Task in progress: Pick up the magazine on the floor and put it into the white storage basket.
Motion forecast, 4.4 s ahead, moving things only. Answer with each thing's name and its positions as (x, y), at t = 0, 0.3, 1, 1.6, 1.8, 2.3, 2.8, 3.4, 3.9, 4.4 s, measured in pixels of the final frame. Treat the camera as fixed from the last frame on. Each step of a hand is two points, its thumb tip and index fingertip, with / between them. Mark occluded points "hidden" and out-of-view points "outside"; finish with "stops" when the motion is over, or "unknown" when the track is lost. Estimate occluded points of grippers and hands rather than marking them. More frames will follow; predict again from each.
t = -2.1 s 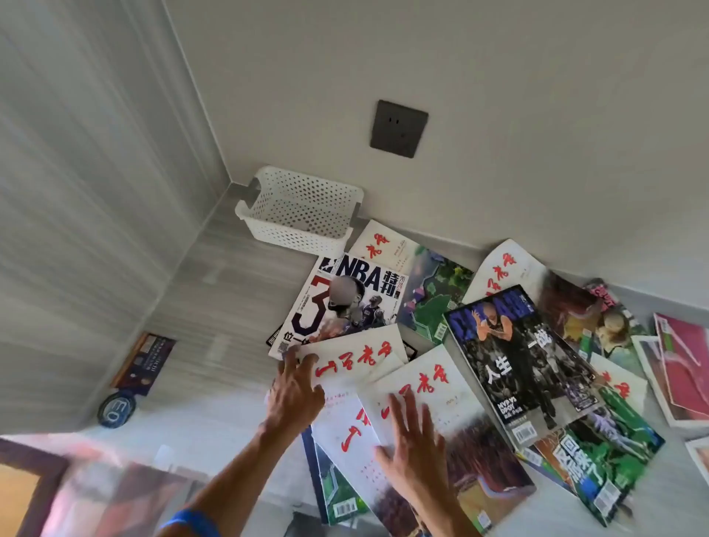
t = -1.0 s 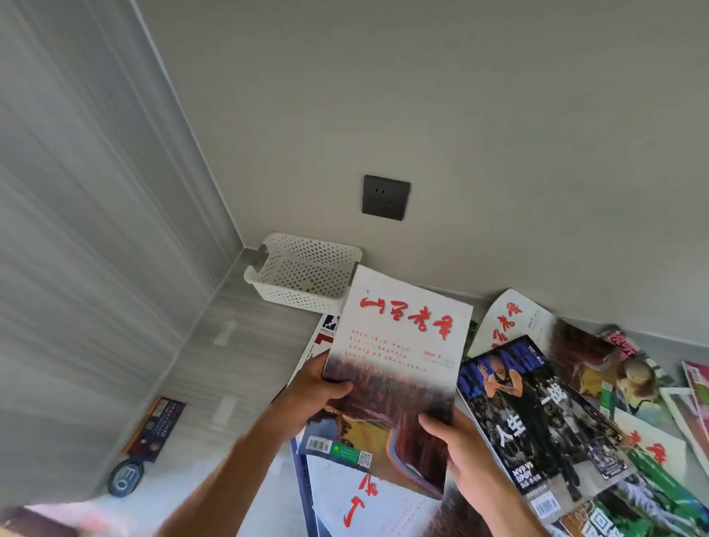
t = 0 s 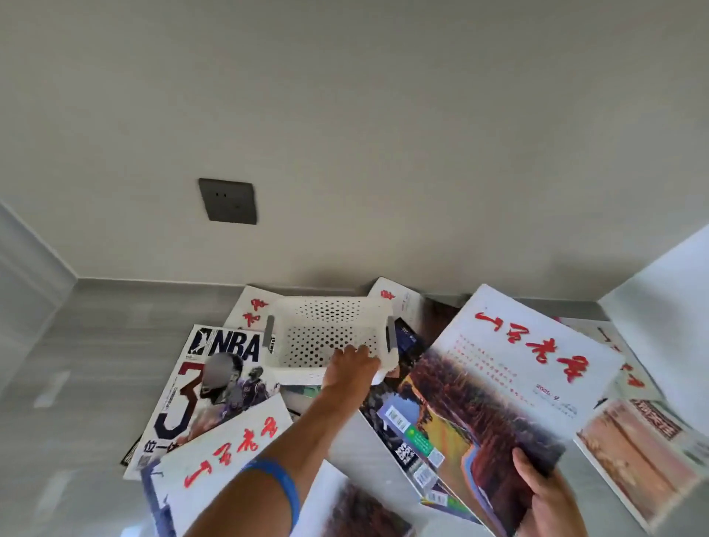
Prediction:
white perforated storage basket: (330, 339) (338, 375) stops
white magazine with red-brown landscape: (498, 407) (476, 358) (345, 289) (351, 332) stops
white magazine with red-brown landscape: (332, 504) (332, 504) (332, 504) outside outside (362, 473) (409, 486) (349, 282) (339, 308) (339, 308)
white magazine with green landscape: (227, 471) (227, 471) (227, 471) (227, 471) (227, 471) (227, 471) (227, 471) (227, 471) (227, 471) (268, 535)
left hand: (351, 372)/(366, 358) (361, 352)/(364, 333) (298, 330)/(298, 312) outside/(253, 515) outside/(257, 536) (293, 505)/(279, 449) (342, 467)/(353, 456) (293, 295)/(309, 287) (264, 385)/(269, 372) outside/(208, 536)
right hand: (507, 457)/(494, 437) (479, 405)/(473, 384) (376, 329)/(374, 311) (343, 526)/(349, 477) (342, 536)/(353, 501) (423, 484)/(417, 453) (464, 535)/(460, 518) (404, 302)/(394, 297) (383, 373)/(378, 347) outside/(326, 521)

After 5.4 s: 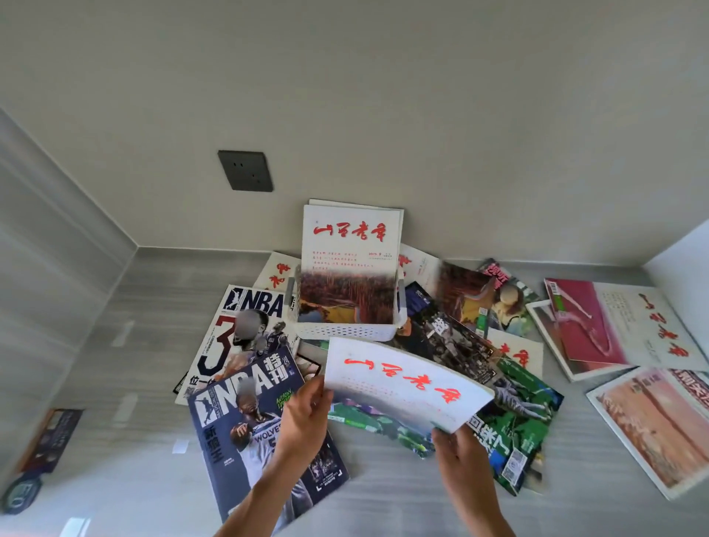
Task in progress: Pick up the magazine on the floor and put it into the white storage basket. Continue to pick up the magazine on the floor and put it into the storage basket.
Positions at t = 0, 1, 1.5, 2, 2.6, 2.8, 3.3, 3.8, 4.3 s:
white magazine with green landscape: (399, 399) (328, 247) (303, 264) (303, 264) (303, 264) (303, 264) hidden hidden hidden
navy NBA magazine with Wolves player: (263, 437) (263, 437) (263, 437) (292, 462) (347, 269) (351, 221) (344, 268) stops
left hand: (327, 390)/(339, 385) (296, 279)/(299, 278) (233, 377)/(235, 366) (256, 453)/(254, 439) (288, 259)/(296, 248) (293, 217)/(300, 208) (301, 264)/(302, 258) (234, 360)/(203, 364) (213, 392)/(207, 378)
right hand: (434, 430)/(432, 421) (389, 270)/(384, 266) (331, 379)/(330, 365) (341, 470)/(338, 457) (398, 296)/(395, 290) (394, 251)/(388, 248) (393, 289)/(392, 283) (346, 365)/(340, 346) (294, 444)/(280, 404)

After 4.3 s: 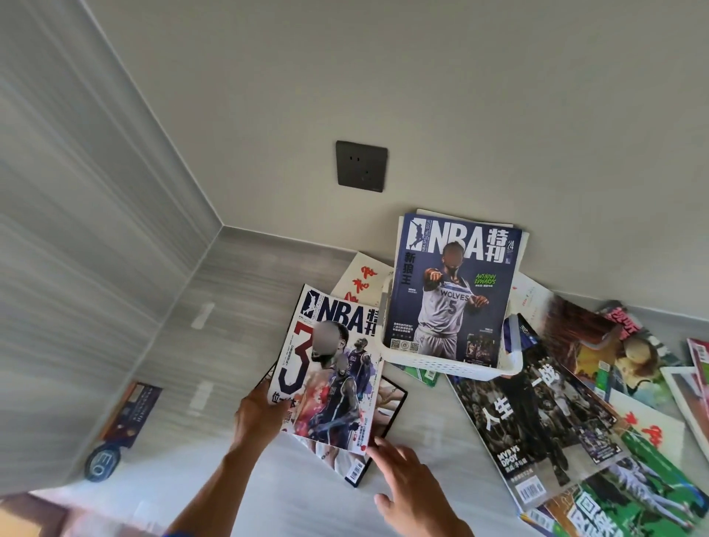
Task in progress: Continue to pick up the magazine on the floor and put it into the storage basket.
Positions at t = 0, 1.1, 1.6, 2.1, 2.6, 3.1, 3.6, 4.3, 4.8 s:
white NBA magazine with large 3: (329, 368) (487, 488) (498, 322) (447, 298) stops
NBA magazine with black and white covers: (534, 410) (534, 410) (534, 410) (534, 410) (534, 410) (626, 494) outside (483, 489) (484, 289)
left hand: (290, 401)/(284, 383) (398, 479)/(416, 472) (410, 323)/(421, 315) (395, 300)/(402, 293) (418, 367)/(424, 352) (421, 406)/(421, 357) (458, 487)/(463, 497) (403, 468)/(408, 459) (411, 294)/(425, 282)
right hand: (376, 485)/(362, 433) (529, 503)/(526, 510) (569, 343)/(563, 331) (503, 307)/(501, 294) (500, 469)/(525, 429) outside outside (539, 513)/(536, 504) (556, 323)/(553, 320)

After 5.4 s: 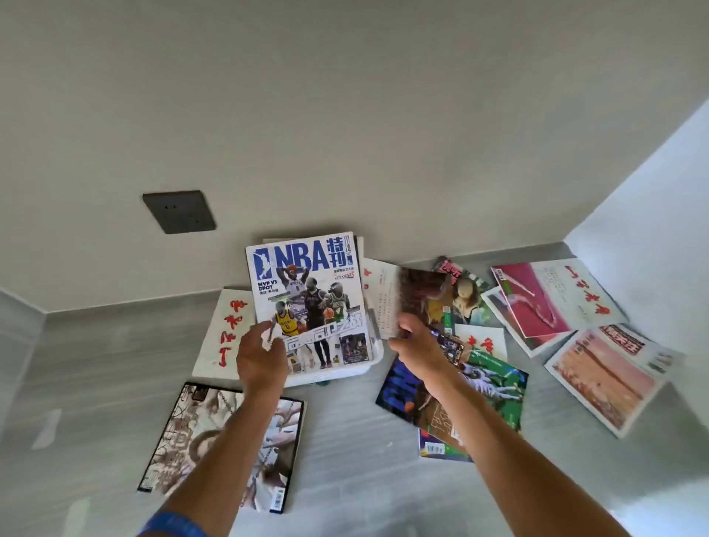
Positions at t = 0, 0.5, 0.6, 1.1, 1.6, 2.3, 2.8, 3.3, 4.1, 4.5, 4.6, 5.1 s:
NBA magazine with green court cover: (454, 393) (454, 393) (454, 393) (456, 403) (448, 437) (432, 478) (368, 418) (319, 309) (311, 304) (305, 304) stops
white magazine with purple night scene: (481, 344) (481, 344) (481, 344) (481, 344) (481, 344) (481, 344) (481, 344) (481, 344) (481, 344) (481, 344) (481, 344) (470, 395)
left hand: (274, 342)/(274, 327) (431, 433)/(444, 422) (445, 448)/(455, 423) (459, 462)/(456, 433) (445, 487)/(413, 466) (394, 486)/(386, 466) (303, 456)/(310, 439) (243, 337)/(253, 307) (275, 341)/(270, 316) (419, 430)/(421, 414) (434, 439)/(430, 421) (463, 433)/(440, 415)
right hand: (391, 344)/(393, 319) (498, 394)/(491, 377) (508, 382)/(500, 360) (506, 388)/(507, 373) (517, 469)/(507, 449) (494, 533)/(471, 497) (411, 429)/(414, 430) (370, 307)/(369, 307) (379, 337)/(375, 307) (496, 460)/(490, 431) (504, 470)/(495, 434) (522, 485)/(506, 441)

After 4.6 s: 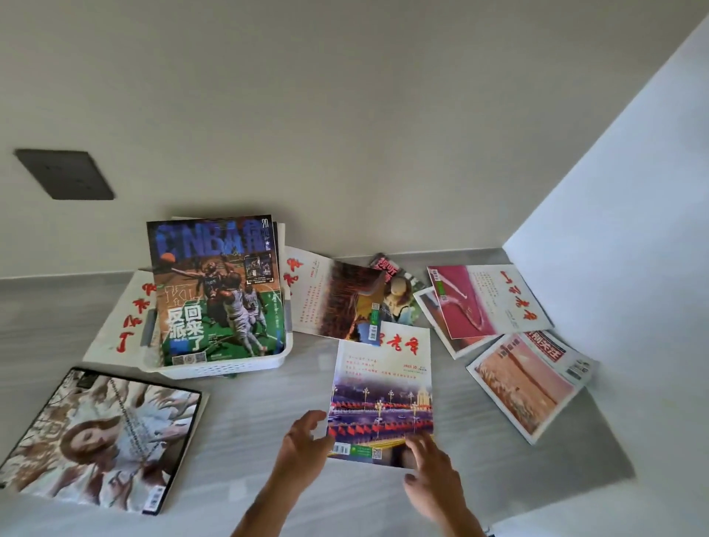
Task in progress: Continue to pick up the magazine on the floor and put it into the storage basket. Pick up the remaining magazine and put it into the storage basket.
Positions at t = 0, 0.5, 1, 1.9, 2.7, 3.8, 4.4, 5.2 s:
white magazine with purple night scene: (381, 395) (387, 394) (407, 428) (248, 316) (220, 290) (223, 284) stops
white and pink magazine: (487, 300) (487, 300) (487, 300) (487, 300) (487, 300) (487, 300) (444, 383) (418, 376)
left hand: (332, 437)/(333, 418) (366, 432)/(348, 413) (376, 466)/(388, 451) (170, 382)/(188, 367) (189, 345)/(184, 316) (455, 375)/(439, 345) (417, 413)/(401, 391) (400, 429)/(408, 419)
right hand: (405, 472)/(403, 434) (423, 488)/(415, 442) (466, 456)/(464, 435) (302, 324)/(296, 315) (279, 344)/(290, 317) (490, 364)/(496, 330) (480, 450)/(463, 432) (446, 405)/(442, 391)

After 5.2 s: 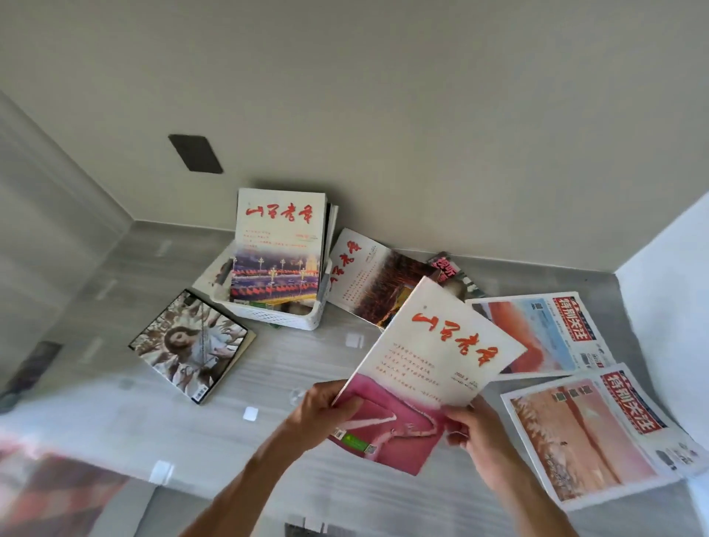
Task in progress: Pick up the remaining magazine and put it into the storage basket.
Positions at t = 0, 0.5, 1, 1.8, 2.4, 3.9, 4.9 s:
white perforated storage basket: (271, 314) (271, 314) (271, 314) (271, 314) (282, 344) (310, 389) (310, 389)
white and pink magazine: (421, 376) (292, 344) (254, 236) (251, 257) stops
black-bordered magazine with woman and hands: (189, 345) (189, 345) (189, 345) (193, 339) (136, 309) (316, 303) (320, 323)
left hand: (360, 407)/(373, 402) (228, 341)/(242, 331) (212, 230)/(213, 220) (173, 349)/(169, 353) (115, 320)/(111, 318) (265, 299)/(269, 294) (281, 319)/(284, 299)
right hand: (438, 414)/(444, 401) (326, 362)/(316, 359) (295, 249)/(296, 249) (281, 326)/(273, 308) (306, 360)/(293, 355) (335, 305)/(338, 293) (257, 378)/(268, 346)

